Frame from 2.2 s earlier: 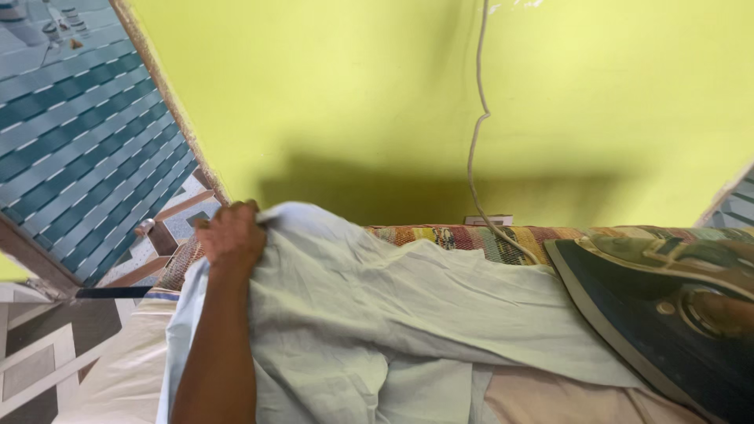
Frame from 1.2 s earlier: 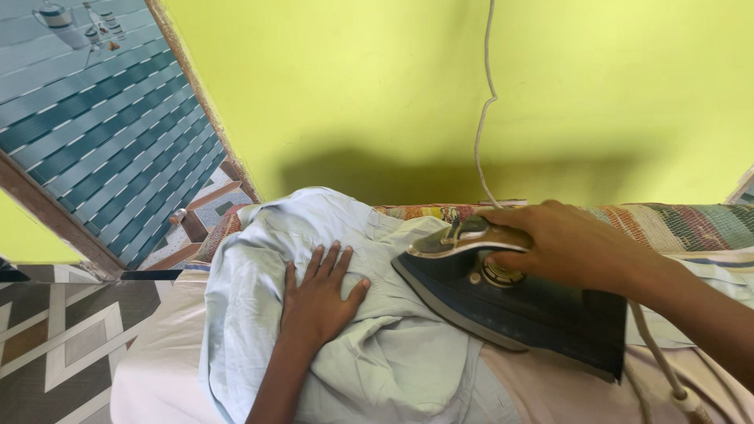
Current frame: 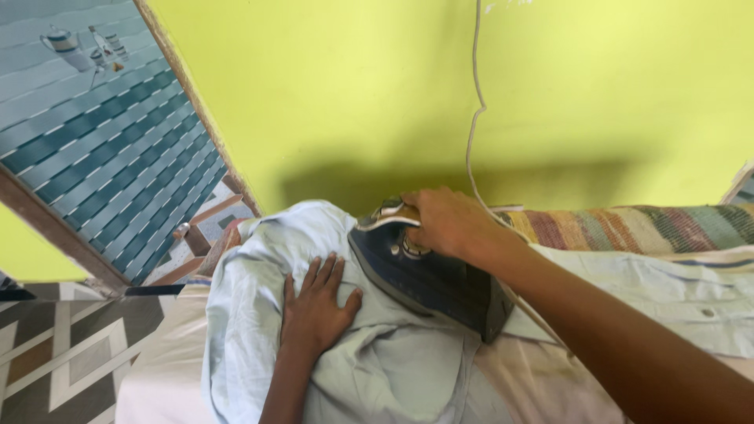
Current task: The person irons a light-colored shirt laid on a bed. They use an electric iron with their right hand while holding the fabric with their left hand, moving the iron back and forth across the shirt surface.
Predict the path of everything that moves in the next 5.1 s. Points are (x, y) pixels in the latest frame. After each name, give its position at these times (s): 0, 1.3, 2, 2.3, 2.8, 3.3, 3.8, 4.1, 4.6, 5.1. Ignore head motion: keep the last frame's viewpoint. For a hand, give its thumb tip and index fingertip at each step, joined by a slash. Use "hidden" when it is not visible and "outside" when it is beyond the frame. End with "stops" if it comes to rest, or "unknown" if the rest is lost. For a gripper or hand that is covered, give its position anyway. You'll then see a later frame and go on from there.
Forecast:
dark blue electric iron: (426, 271) (453, 290) (409, 266) (417, 268) (468, 304) (411, 263) (474, 307) (453, 288) (428, 263) (498, 303)
left hand: (357, 293)/(338, 257) (354, 292)/(336, 258) (347, 287)/(338, 258) stops
right hand: (411, 237)/(412, 213) (436, 261)/(424, 220) (394, 228)/(404, 207) (402, 235)/(402, 208) (448, 271)/(446, 230) (398, 228)/(397, 201) (459, 272)/(449, 228) (437, 251)/(435, 222) (413, 233)/(411, 210) (479, 267)/(479, 230)

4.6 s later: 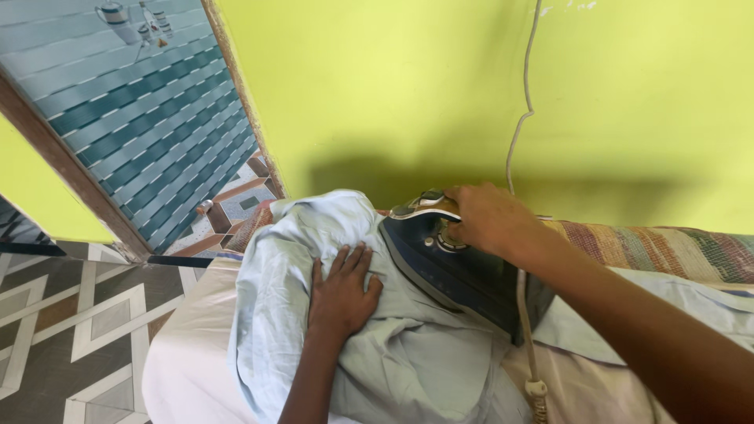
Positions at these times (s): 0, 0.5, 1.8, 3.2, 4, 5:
dark blue electric iron: (464, 261) (540, 308) (567, 308) (486, 280) (469, 287) (532, 285)
left hand: (375, 276)/(365, 245) (372, 276)/(363, 246) (372, 275)/(364, 246) (347, 280)/(352, 250) (342, 280)/(344, 251) (358, 283)/(355, 258)
right hand: (453, 230)/(452, 206) (523, 270)/(525, 233) (552, 271)/(547, 225) (484, 259)/(469, 219) (464, 258)/(454, 219) (518, 259)/(498, 220)

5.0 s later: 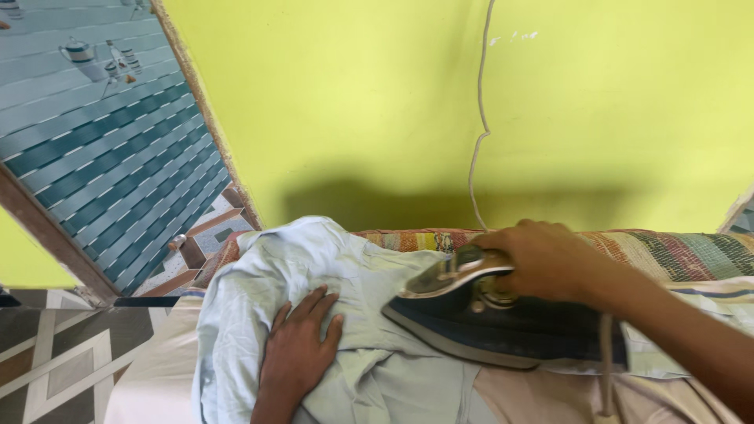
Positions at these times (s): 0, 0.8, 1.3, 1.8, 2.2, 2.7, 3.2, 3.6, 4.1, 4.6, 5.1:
dark blue electric iron: (509, 312) (526, 323) (443, 300) (486, 336) (447, 295) (448, 298) (548, 336) (505, 311) (581, 320) (533, 305) (589, 347)
light blue shirt: (342, 334) (342, 334) (342, 334) (342, 334) (342, 334) (342, 334) (339, 347) (337, 350) (338, 342) stops
left hand: (337, 321)/(333, 293) (352, 297)/(352, 278) (349, 301)/(347, 281) (349, 303)/(349, 281) (351, 302)/(350, 279) (351, 300)/(350, 278) (359, 297)/(357, 270) (406, 297)/(394, 269) stops
right hand: (494, 286)/(471, 248) (520, 282)/(507, 253) (441, 250)/(441, 243) (475, 289)/(475, 267) (439, 256)/(444, 244) (443, 269)/(446, 241) (531, 289)/(540, 267) (464, 266)/(464, 228) (538, 261)/(536, 218) (491, 257)/(488, 211) (538, 282)/(526, 232)

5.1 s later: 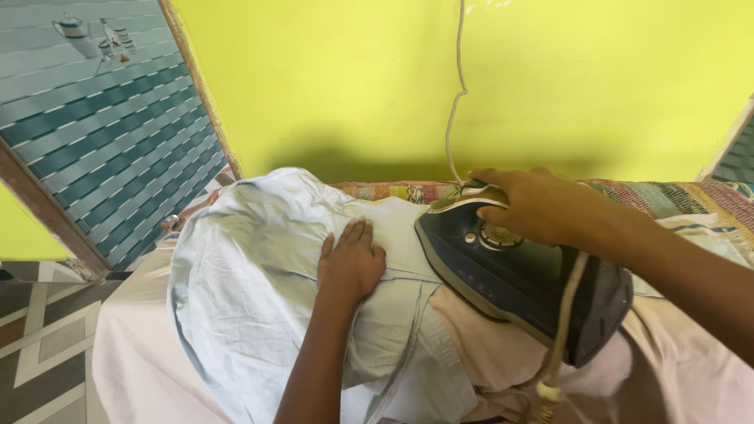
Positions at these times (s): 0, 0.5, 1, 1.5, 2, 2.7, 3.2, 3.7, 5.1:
dark blue electric iron: (521, 267) (498, 228) (490, 230) (502, 258) (489, 229) (454, 220) (455, 231) (444, 227) (400, 225)
left hand: (374, 244)/(365, 219) (376, 234)/(363, 212) (379, 235)/(361, 213) (377, 238)/(364, 214) (373, 242)/(360, 214) (368, 243)/(354, 214) (349, 240)/(342, 213) (336, 246)/(330, 210) (319, 240)/(306, 201)
right hand: (480, 211)/(474, 172) (463, 179)/(465, 148) (456, 183)/(456, 150) (460, 203)/(461, 171) (457, 183)/(456, 154) (428, 187)/(419, 150) (443, 211)/(412, 165) (432, 204)/(402, 163) (385, 196)/(361, 156)

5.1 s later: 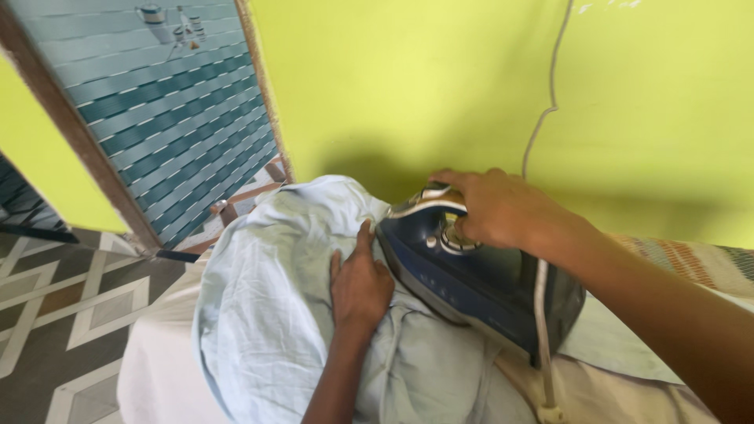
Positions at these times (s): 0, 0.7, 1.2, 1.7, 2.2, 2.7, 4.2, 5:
dark blue electric iron: (477, 269) (504, 275) (505, 274) (465, 256) (558, 318) (490, 275) (585, 281) (554, 266)
left hand: (374, 266)/(364, 220) (374, 277)/(359, 218) (375, 275)/(354, 221) (374, 273)/(363, 224) (377, 270)/(366, 224) (374, 272)/(362, 223) (370, 271)/(395, 239) (373, 273)/(393, 242)
right hand: (462, 233)/(437, 180) (491, 247)/(453, 188) (496, 239)/(469, 184) (452, 219)/(428, 165) (542, 273)/(498, 212) (485, 243)/(481, 219) (598, 242)/(584, 223) (525, 222)/(539, 210)

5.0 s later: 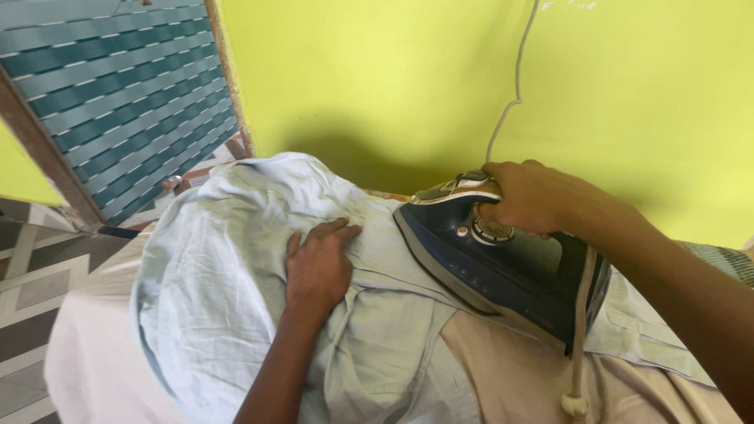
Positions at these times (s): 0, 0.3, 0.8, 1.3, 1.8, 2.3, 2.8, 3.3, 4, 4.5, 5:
dark blue electric iron: (501, 253) (486, 262) (474, 272) (350, 279) (379, 297) (308, 235) (333, 251) (334, 247) (370, 274) (358, 222) (419, 255)
light blue shirt: (304, 283) (304, 283) (297, 296) (255, 306) stops
left hand: (333, 257)/(355, 228) (283, 247)/(304, 222) (189, 239)/(174, 237) (191, 243)/(191, 212) (234, 271)/(222, 234) (233, 273)/(217, 232) stops
right hand: (477, 211)/(491, 201) (474, 218)/(479, 199) (469, 237)/(465, 216) (324, 239)/(336, 222) (361, 264)/(360, 223) (299, 203)/(301, 181) (319, 215)/(325, 202) (321, 213)/(325, 197) (363, 238)/(356, 209) (353, 194)/(351, 173) (416, 223)/(403, 197)

